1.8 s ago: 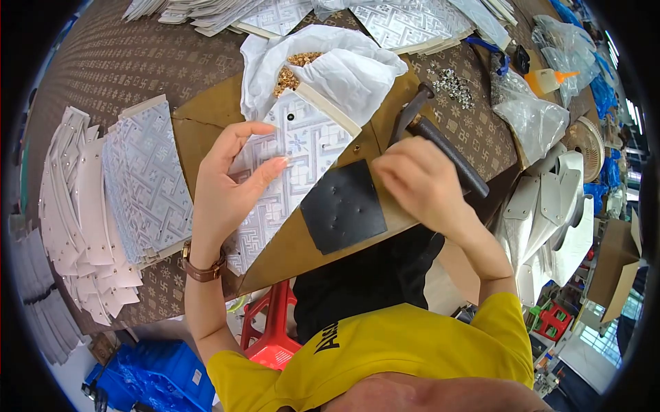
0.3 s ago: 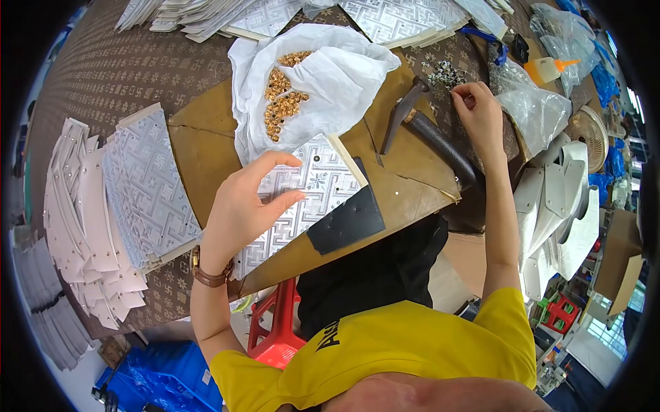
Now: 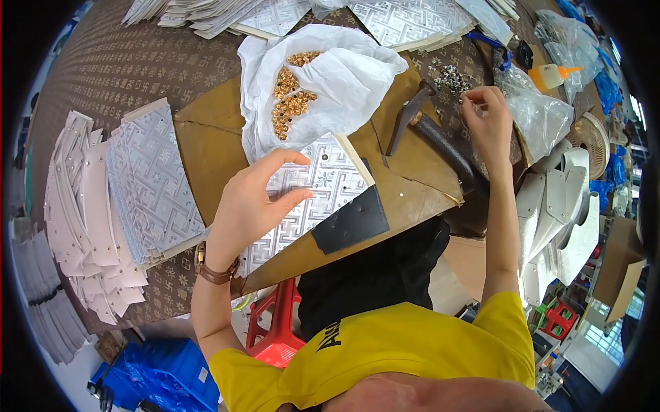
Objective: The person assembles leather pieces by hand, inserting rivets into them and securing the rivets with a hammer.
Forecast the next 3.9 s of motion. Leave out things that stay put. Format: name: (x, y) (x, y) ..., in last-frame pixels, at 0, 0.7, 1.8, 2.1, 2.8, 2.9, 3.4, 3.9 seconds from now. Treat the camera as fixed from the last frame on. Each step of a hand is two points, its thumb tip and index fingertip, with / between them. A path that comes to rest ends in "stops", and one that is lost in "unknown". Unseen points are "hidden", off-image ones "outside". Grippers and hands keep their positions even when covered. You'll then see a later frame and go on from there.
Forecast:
pale pink leather panel with patterned lining: (304, 199) (307, 197) (305, 200) (304, 200) (287, 185) (301, 196) (306, 199) (304, 191)
dark-handled hammer: (434, 137) (434, 137) (472, 151) (398, 202) (442, 152) stops
small silver rivet post: (462, 98) (380, 162) (345, 188) (341, 183) (332, 170) (347, 188) (356, 193) hidden
left hand: (308, 194)/(301, 164) (309, 193)/(302, 164) (310, 193)/(302, 166) (307, 195)/(300, 166) (284, 178)/(274, 149) (304, 193)/(297, 164) (312, 200)/(306, 168) (322, 199)/(315, 165)
right hand: (469, 98)/(471, 95) (392, 167)/(391, 163) (448, 180)/(453, 160) (387, 211)/(390, 187) (390, 173)/(395, 158) (375, 192)/(376, 180) (367, 200)/(364, 191) (366, 189)/(364, 181)

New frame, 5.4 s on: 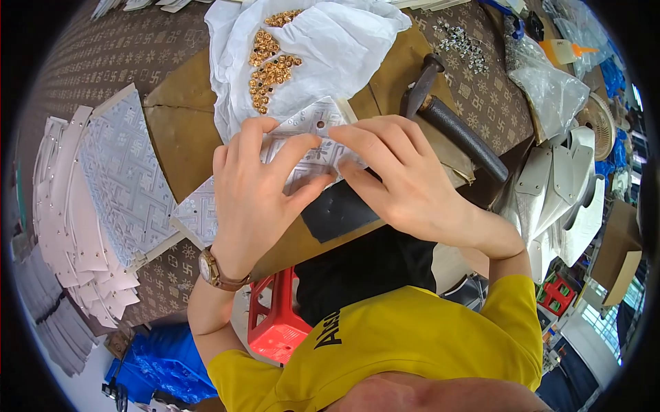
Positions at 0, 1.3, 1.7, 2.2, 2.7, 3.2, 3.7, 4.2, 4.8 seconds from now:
pale pink leather panel with patterned lining: (283, 170) (279, 176) (254, 162) (202, 179) (232, 165) (212, 166) (201, 170) (229, 192) (255, 183)
left hand: (318, 179)/(312, 144) (304, 170)/(291, 139) (248, 147)/(238, 127) (211, 144)/(231, 112) (167, 169)/(217, 119) (164, 140)/(228, 97) (139, 136)/(208, 77) (209, 141)/(206, 82) (252, 142)/(232, 79)
right hand: (363, 175)/(354, 165) (457, 115)/(467, 98) (369, 171)/(366, 154) (221, 188)/(239, 143) (248, 158)/(278, 120) (293, 109)/(309, 88) (364, 160)/(364, 150) (367, 174)/(366, 163) (349, 192)/(342, 183)

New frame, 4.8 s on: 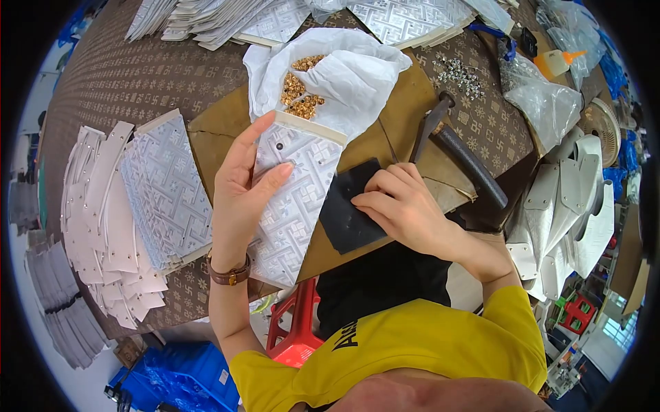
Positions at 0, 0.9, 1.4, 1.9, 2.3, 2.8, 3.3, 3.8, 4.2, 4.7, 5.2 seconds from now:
pale pink leather panel with patterned lining: (289, 198) (326, 218) (335, 218) (336, 217) (333, 217) (334, 220) (329, 220) (292, 220) (289, 220) (151, 206) (152, 180)
dark-handled hammer: (458, 150) (458, 150) (458, 150) (458, 150) (458, 150) (454, 141) (426, 199) (470, 155) stops
gold rivet stud: hidden hidden hidden hidden hidden hidden hidden (347, 189) (352, 201) (286, 212) (220, 223)
small silver rivet post: hidden hidden hidden (412, 175) (364, 200) (366, 197) hidden hidden hidden hidden hidden
left hand: (288, 165)/(271, 115) (340, 208)/(344, 165) (350, 209)/(355, 170) (353, 208)/(357, 169) (349, 206)/(355, 169) (349, 204)/(356, 169) (348, 201)/(358, 166) (347, 188)/(374, 171) (333, 181)/(338, 172) (126, 199)/(127, 163) (142, 163)/(171, 123)
right hand: (365, 209)/(358, 201) (467, 95)/(467, 87) (463, 93)/(464, 88) (423, 169)/(426, 161) (378, 206)/(374, 199) (451, 141)/(458, 126) (419, 215)/(425, 202) (416, 167)/(419, 133) (338, 171)/(335, 170) (325, 127)/(322, 135) (275, 189)/(272, 185)

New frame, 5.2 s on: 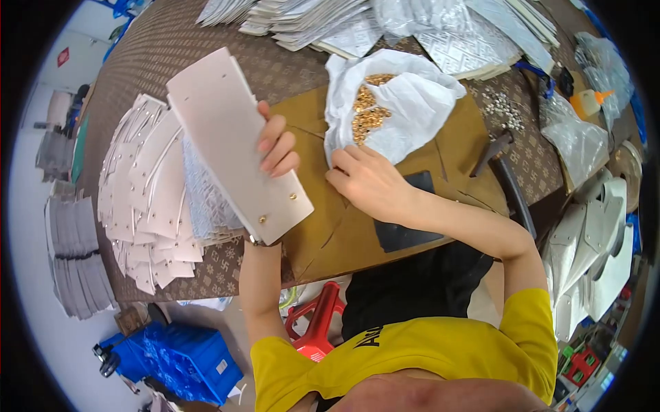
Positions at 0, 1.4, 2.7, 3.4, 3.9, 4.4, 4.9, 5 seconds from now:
pale pink leather panel with patterned lining: (235, 144) (249, 156) (375, 221) (372, 221) (369, 224) (368, 224) (374, 218) (317, 190)
dark-handled hammer: (505, 180) (505, 180) (505, 180) (505, 180) (505, 180) (576, 260) (503, 176) (497, 168)
left hand: (227, 128)/(268, 100) (237, 131)/(280, 101) (391, 216)/(400, 205) (393, 215)/(405, 207) (395, 211)/(400, 204) (396, 210)/(395, 198) (387, 199)/(387, 186) (335, 173)/(354, 168)
right hand: (338, 183)/(336, 178) (381, 164)/(379, 157) (445, 207)/(443, 200) (436, 206)/(436, 198) (455, 207)/(454, 194) (503, 253)/(508, 242) (498, 180)/(503, 171) (497, 169)/(502, 160)

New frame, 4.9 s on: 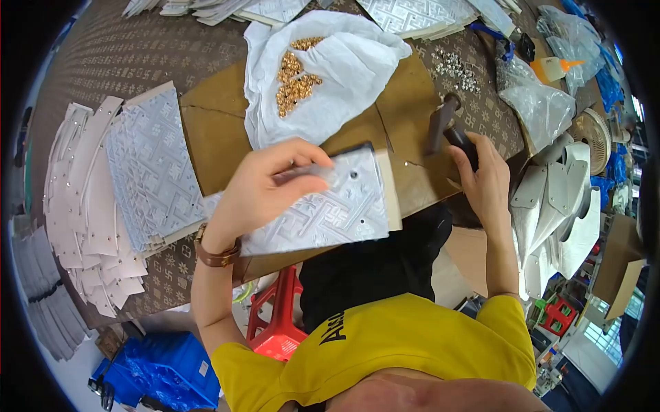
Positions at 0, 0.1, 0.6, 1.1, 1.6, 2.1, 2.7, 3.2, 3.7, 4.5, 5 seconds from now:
pale pink leather panel with patterned lining: (307, 206) (229, 186) (181, 162) (297, 177) (328, 199) (324, 198) (323, 197) (323, 199) (320, 200) (300, 184) (296, 186)
dark-handled hammer: (460, 142) (453, 134) (462, 146) (462, 146) (462, 146) (462, 146) (462, 146) (462, 146) (561, 239) (475, 148) (475, 148)
gold rivet stud: hidden hidden hidden (371, 191) hidden hidden hidden hidden hidden hidden (341, 160)
small silver rivet post: hidden hidden hidden hidden hidden (464, 94) (374, 191) (370, 192) (370, 192) hidden hidden
left hand: (320, 182)/(319, 165) (248, 162)/(272, 151) (168, 127)/(206, 116) (286, 158)/(265, 123) (341, 196)/(334, 155) (342, 190)/(334, 152) (341, 192)/(334, 155) (348, 189)/(340, 155) (348, 190)/(339, 153) (307, 164)/(305, 124) (286, 148)/(334, 143)
right hand: (453, 147)/(459, 136) (452, 135)/(458, 125) (319, 106)/(318, 98) (389, 195)/(382, 187) (463, 94)/(463, 84) (466, 95)/(465, 88) (381, 198)/(381, 190) (415, 180)/(424, 162) (524, 249)/(500, 205) (439, 157)/(446, 148) (343, 185)/(356, 162)

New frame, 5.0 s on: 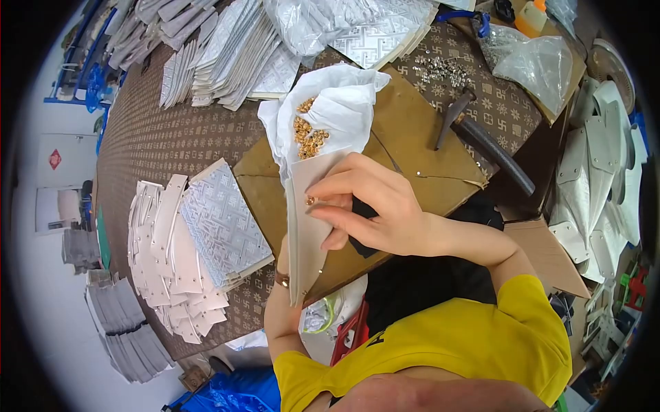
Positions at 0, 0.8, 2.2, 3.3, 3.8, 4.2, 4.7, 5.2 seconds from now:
pale pink leather panel with patterned lining: (309, 221) (332, 221) (298, 216) (347, 213) stops
gold rivet stud: (310, 201) (329, 182) (374, 201) hidden hidden hidden hidden hidden
left hand: (295, 197)/(332, 184) (319, 205)/(336, 191) (302, 251)/(297, 226) (363, 245)/(365, 213) (370, 243)/(380, 219) (365, 239)/(380, 220) (365, 239)/(381, 216) unknown
right hand: (321, 215)/(316, 200) (337, 189)/(334, 178) (359, 176)/(356, 169) (419, 204)/(414, 200) (422, 204)/(416, 199) (420, 205)/(415, 200) (406, 191)/(401, 185) (407, 197)/(403, 190)

